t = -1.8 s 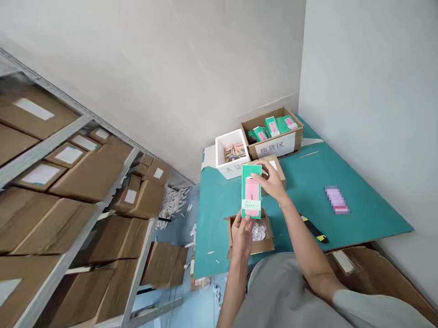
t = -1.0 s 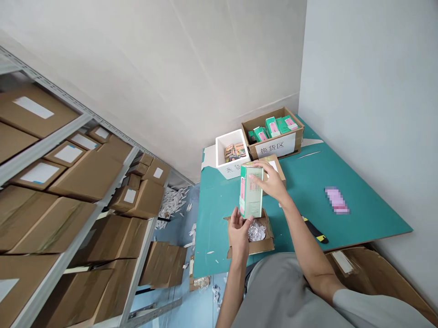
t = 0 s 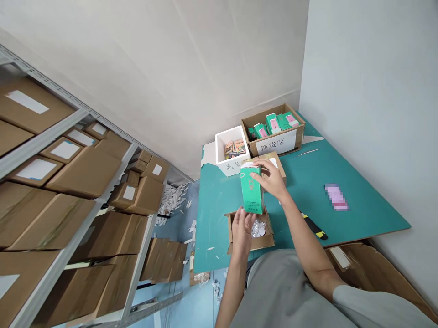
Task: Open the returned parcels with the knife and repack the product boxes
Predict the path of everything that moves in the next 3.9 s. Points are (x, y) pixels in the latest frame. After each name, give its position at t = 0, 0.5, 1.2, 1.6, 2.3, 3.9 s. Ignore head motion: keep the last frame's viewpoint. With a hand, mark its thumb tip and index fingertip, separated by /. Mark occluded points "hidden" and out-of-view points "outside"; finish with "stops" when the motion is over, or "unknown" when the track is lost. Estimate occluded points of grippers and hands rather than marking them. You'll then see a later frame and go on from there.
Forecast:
green and pink product box: (252, 190) (249, 192) (250, 216) (260, 200) (254, 211) (261, 124)
left hand: (244, 208)/(244, 206) (247, 211)/(245, 211) (250, 220)/(249, 221) (260, 220)/(254, 210) (247, 182)/(242, 178) (251, 134)/(252, 134)
right hand: (251, 173)/(252, 167) (249, 175)/(249, 171) (249, 243)/(241, 247) (263, 189)/(262, 182) (266, 213)/(259, 226) (270, 131)/(271, 133)

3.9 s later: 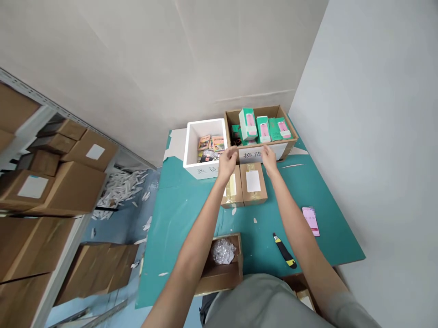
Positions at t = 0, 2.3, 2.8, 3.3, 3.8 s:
opened cardboard carton: (220, 264) (232, 244) (232, 242) (229, 247) (228, 254)
left hand: (239, 147)/(239, 145) (186, 268)/(190, 257) (206, 250)/(207, 234) (202, 257)/(209, 260) (208, 255)/(213, 245)
right hand: (261, 143)/(261, 143) (246, 247)/(249, 241) (249, 249)/(254, 244) (250, 249)/(256, 243) (250, 257)/(257, 249)

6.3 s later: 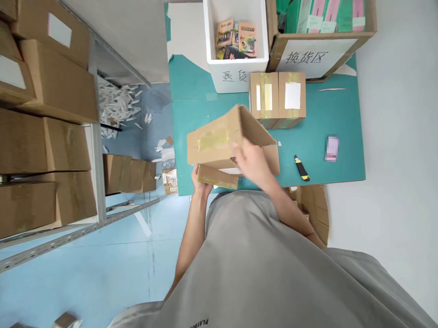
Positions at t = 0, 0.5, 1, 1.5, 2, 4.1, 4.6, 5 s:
opened cardboard carton: (231, 148) (266, 140) (293, 155) (297, 253) (253, 303) hidden hidden hidden
crumpled clear plastic wrap: (218, 170) (218, 170) (218, 170) (218, 170) hidden (176, 186) (169, 185) hidden
white paper scrap: hidden hidden (216, 181) (216, 181) (216, 181) (216, 181) (200, 177) hidden
left hand: (195, 156)/(212, 159) (241, 146)/(227, 137) (265, 161)/(254, 154) (294, 234)/(287, 220) (266, 294)/(269, 288) (197, 174)/(187, 158) (199, 182)/(196, 173) (162, 188)/(157, 182)
right hand: (229, 142)/(226, 138) (307, 132)/(292, 127) (337, 168)/(322, 161) (318, 304)/(317, 283) (245, 325)/(243, 316) unknown

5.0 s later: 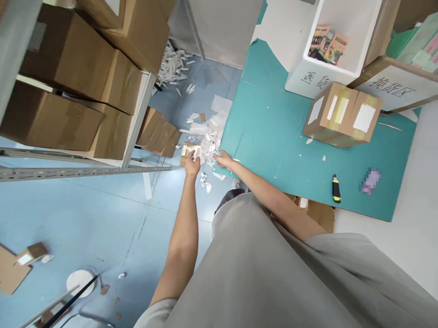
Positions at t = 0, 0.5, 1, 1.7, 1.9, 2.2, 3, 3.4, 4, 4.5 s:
taped parcel with wide white labels: (362, 118) (362, 118) (362, 118) (355, 120) (357, 122) (366, 152) (292, 165) (289, 167) (293, 166) (298, 160)
left hand: (200, 158)/(197, 150) (251, 167)/(252, 165) (290, 158)/(292, 156) (309, 166)/(309, 163) (314, 167)/(313, 164) (307, 163)/(302, 160) (263, 163)/(262, 159) (266, 174)/(265, 165) (266, 168)/(265, 168) (269, 169)/(268, 167)
right hand: (213, 157)/(219, 151) (271, 174)/(272, 171) (322, 157)/(328, 154) (332, 132)/(350, 133) (335, 131)/(354, 132) (355, 160)/(372, 160) (298, 187)/(307, 164) (296, 186)/(297, 176) (312, 180)/(304, 179) (312, 179)/(307, 179)

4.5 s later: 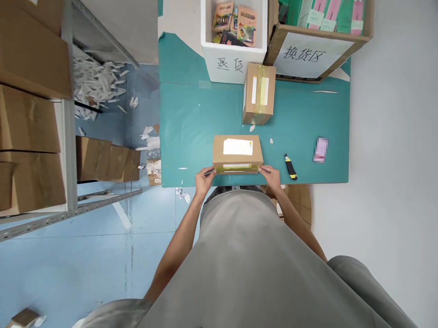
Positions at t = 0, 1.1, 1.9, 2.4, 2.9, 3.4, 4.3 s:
left hand: (215, 170)/(215, 167) (218, 168)/(218, 163) (215, 170)/(214, 168) (211, 160)/(211, 159) (216, 176)/(217, 170) (214, 164)/(214, 161) (210, 157)/(209, 156)
right hand: (258, 168)/(258, 168) (257, 165)/(255, 163) (255, 167)/(254, 165) (258, 159)/(256, 159) (251, 173)/(251, 170) (254, 163)/(252, 159) (255, 157)/(253, 154)

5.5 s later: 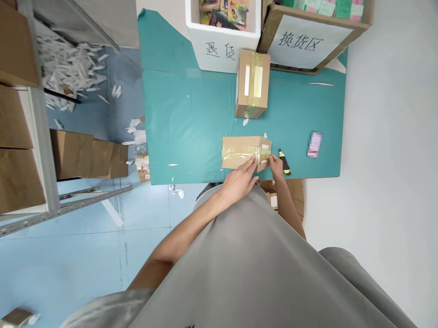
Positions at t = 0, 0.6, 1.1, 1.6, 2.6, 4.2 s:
taped parcel with wide white labels: (245, 153) (223, 152) (192, 152) (205, 150) (231, 148) (228, 151)
left hand: (255, 177)/(261, 161) (196, 157)/(192, 154) unknown
right hand: (269, 154)/(264, 157) (238, 160)/(241, 151) (183, 184)/(167, 166) (208, 166)/(212, 148) (252, 165)/(252, 164) (252, 136)/(252, 141)

